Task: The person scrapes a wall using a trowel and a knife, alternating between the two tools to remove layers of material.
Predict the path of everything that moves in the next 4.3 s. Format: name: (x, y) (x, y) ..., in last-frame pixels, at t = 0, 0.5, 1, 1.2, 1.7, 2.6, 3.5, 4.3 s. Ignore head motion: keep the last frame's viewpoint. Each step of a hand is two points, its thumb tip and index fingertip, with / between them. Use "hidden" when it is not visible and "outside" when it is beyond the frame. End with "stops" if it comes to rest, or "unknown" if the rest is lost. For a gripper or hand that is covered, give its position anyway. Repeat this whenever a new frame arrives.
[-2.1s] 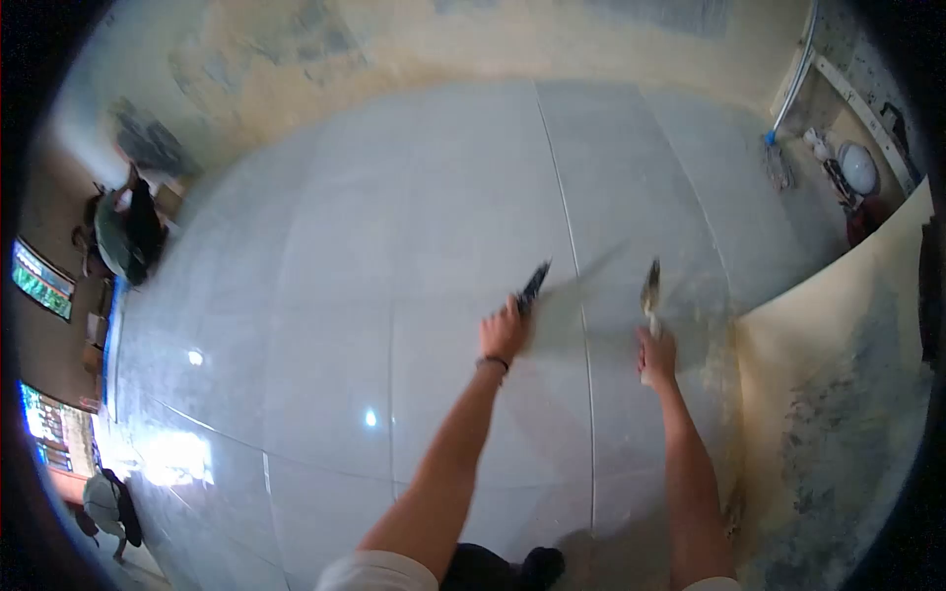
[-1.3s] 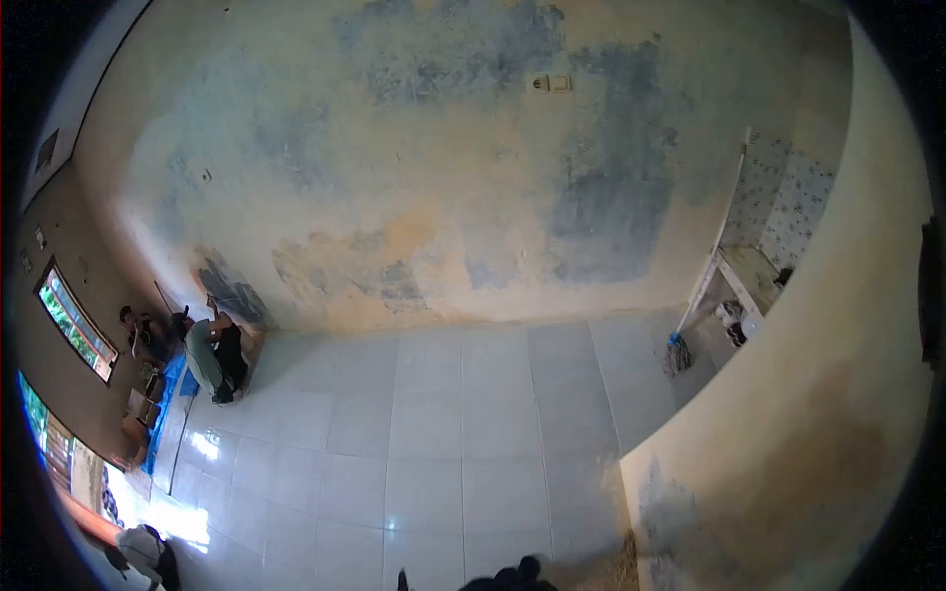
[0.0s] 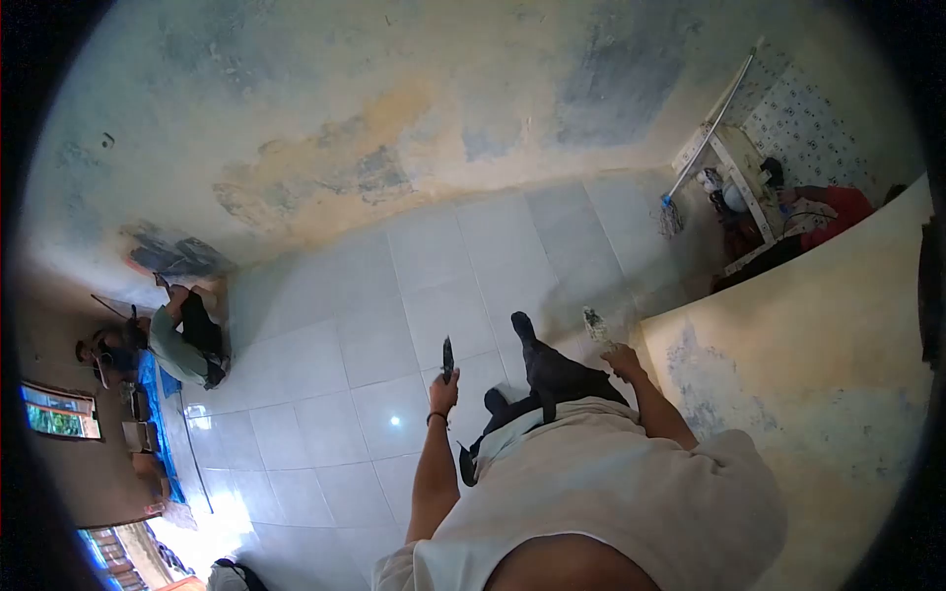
black knife: (448, 361) (429, 321) (465, 218) (438, 224) (395, 242) (444, 225) (448, 201) (451, 222)
paint-crusted trowel: (597, 329) (583, 278) (602, 287) (601, 294) (528, 192) (468, 222) (468, 198) (458, 181)
left hand: (457, 372)/(454, 388) (442, 326)/(436, 347) (471, 228)/(459, 242) (444, 232)/(433, 246) (402, 247)/(395, 259) (443, 231)/(440, 230) (449, 212)/(447, 211) (446, 226)/(445, 223)
right hand: (601, 356)/(607, 356) (585, 297)/(592, 305) (602, 301)/(607, 308) (602, 314)/(608, 319) (526, 206)/(541, 214) (469, 228)/(478, 232) (469, 211)/(475, 214) (456, 193)/(461, 200)

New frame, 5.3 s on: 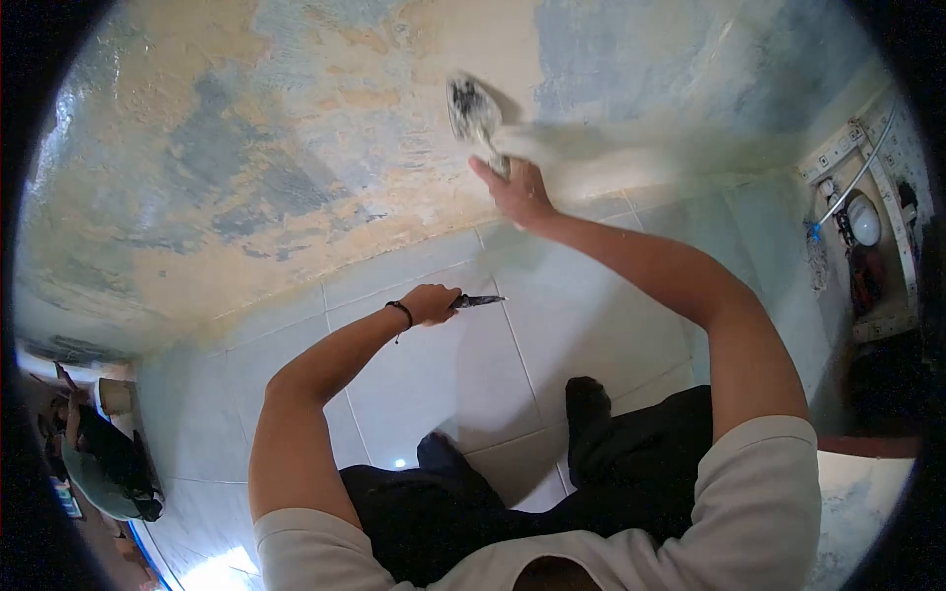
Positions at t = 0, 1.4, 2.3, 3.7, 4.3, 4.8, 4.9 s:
black knife: (473, 301) (480, 307) (478, 310) (476, 309) (598, 271) outside outside
paint-crusted trowel: (477, 121) (528, 180) (540, 187) (541, 193) (687, 281) outside outside
left hand: (456, 314)/(452, 303) (461, 315)/(455, 307) (460, 318)/(455, 311) (458, 316)/(451, 308) (579, 267)/(577, 258) (652, 590)/(656, 584) outside
right hand: (473, 175)/(497, 187) (528, 225)/(538, 239) (539, 229)/(546, 249) (551, 226)/(563, 234) (696, 314)/(702, 309) outside outside

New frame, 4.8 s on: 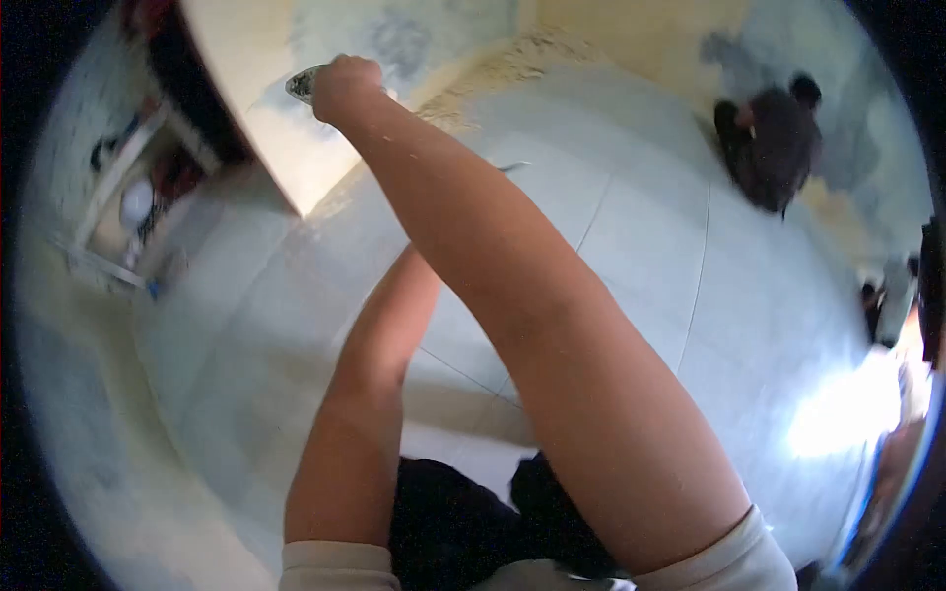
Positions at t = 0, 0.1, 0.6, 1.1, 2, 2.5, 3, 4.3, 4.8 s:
black knife: (508, 168) (558, 205) (515, 244) (368, 232) (554, 185) (534, 188) hidden (361, 236) (396, 180)
paint-crusted trowel: (307, 86) (403, 70) (620, 168) (425, 208) (549, 231) (598, 242) (585, 220) (306, 90) (308, 78)
left hand: (463, 209)/(456, 209) (524, 220)/(518, 218) (504, 253)/(494, 247) (366, 248)/(353, 246) (545, 191)/(530, 189) (520, 184)/(516, 183) (551, 171)/(546, 173) (355, 247)/(348, 249) (389, 191)/(380, 194)
right hand: (330, 114)/(335, 107) (433, 104)/(435, 99) (623, 185)/(624, 184) (446, 233)/(438, 224) (601, 204)/(601, 206) (622, 254)/(629, 253) (606, 231)/(614, 224) (314, 102)/(322, 113) (317, 88)/(329, 98)

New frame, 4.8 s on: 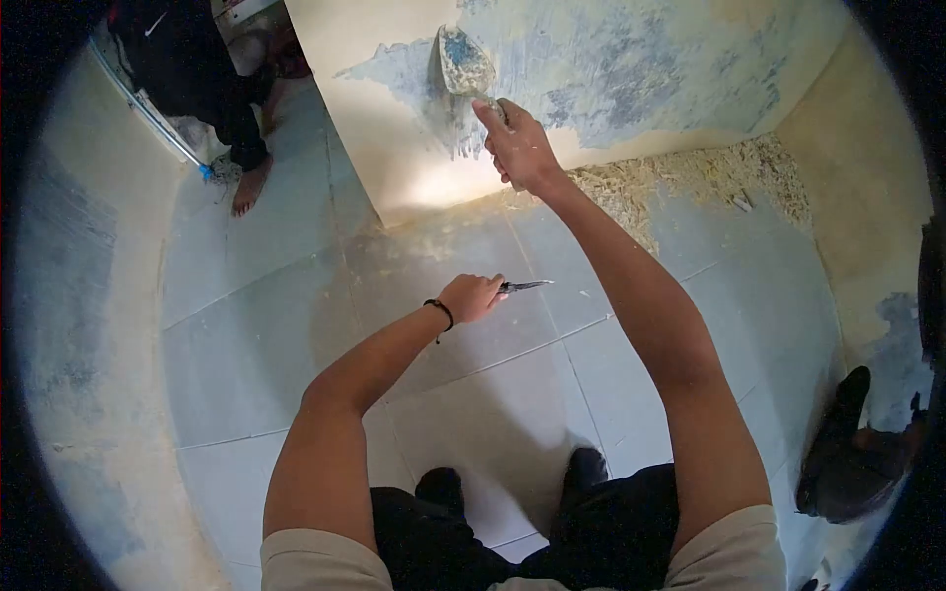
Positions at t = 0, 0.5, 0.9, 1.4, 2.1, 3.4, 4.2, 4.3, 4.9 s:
black knife: (520, 287) (483, 294) (477, 297) (480, 308) (474, 306) (468, 307) stops
paint-crusted trowel: (470, 74) (470, 84) (469, 83) (472, 38) (468, 84) (474, 28) (463, 38) (461, 85) (464, 64)
left hand: (503, 298)/(491, 289) (468, 304)/(457, 296) (459, 305)/(449, 297) (463, 315)/(453, 306) (458, 313)/(447, 304) (450, 314)/(441, 304) stops
right hand: (475, 106)/(491, 130) (474, 117)/(482, 148) (474, 118)/(484, 145) (470, 76)/(476, 107) (466, 117)/(474, 145) (475, 63)/(483, 94) (462, 73)/(470, 106) (462, 111)/(472, 147) (466, 98)/(478, 133)

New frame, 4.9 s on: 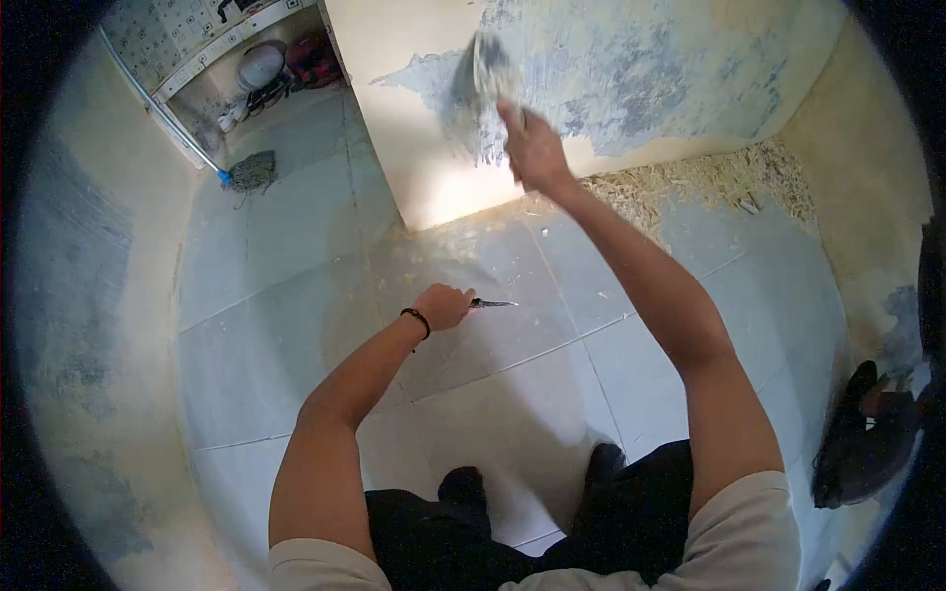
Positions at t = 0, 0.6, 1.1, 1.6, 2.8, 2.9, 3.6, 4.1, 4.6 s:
paint-crusted trowel: (495, 75) (496, 88) (484, 73) (484, 79) (482, 101) (484, 77) (482, 90) (478, 87) (484, 58)
right hand: (499, 107)/(508, 139) (495, 119)/(503, 151) (484, 102)/(492, 129) (486, 109)/(489, 137) (484, 128)/(494, 161) (485, 106)/(492, 142) (482, 123)/(493, 157) (482, 114)/(487, 148) (482, 86)/(492, 127)

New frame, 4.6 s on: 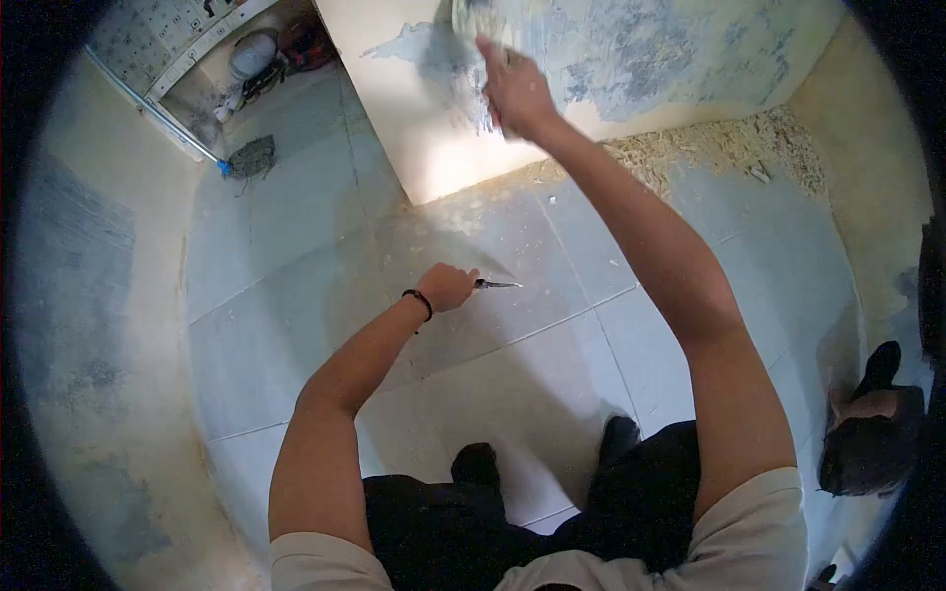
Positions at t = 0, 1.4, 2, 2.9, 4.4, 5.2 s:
paint-crusted trowel: (476, 21) (463, 84) (464, 27) (472, 59) (491, 33) (479, 34)
right hand: (476, 48)/(490, 90) (467, 101)/(480, 136) (463, 64)/(477, 100) (475, 78)/(488, 119) (492, 61)/(504, 99) (481, 59)/(495, 98)

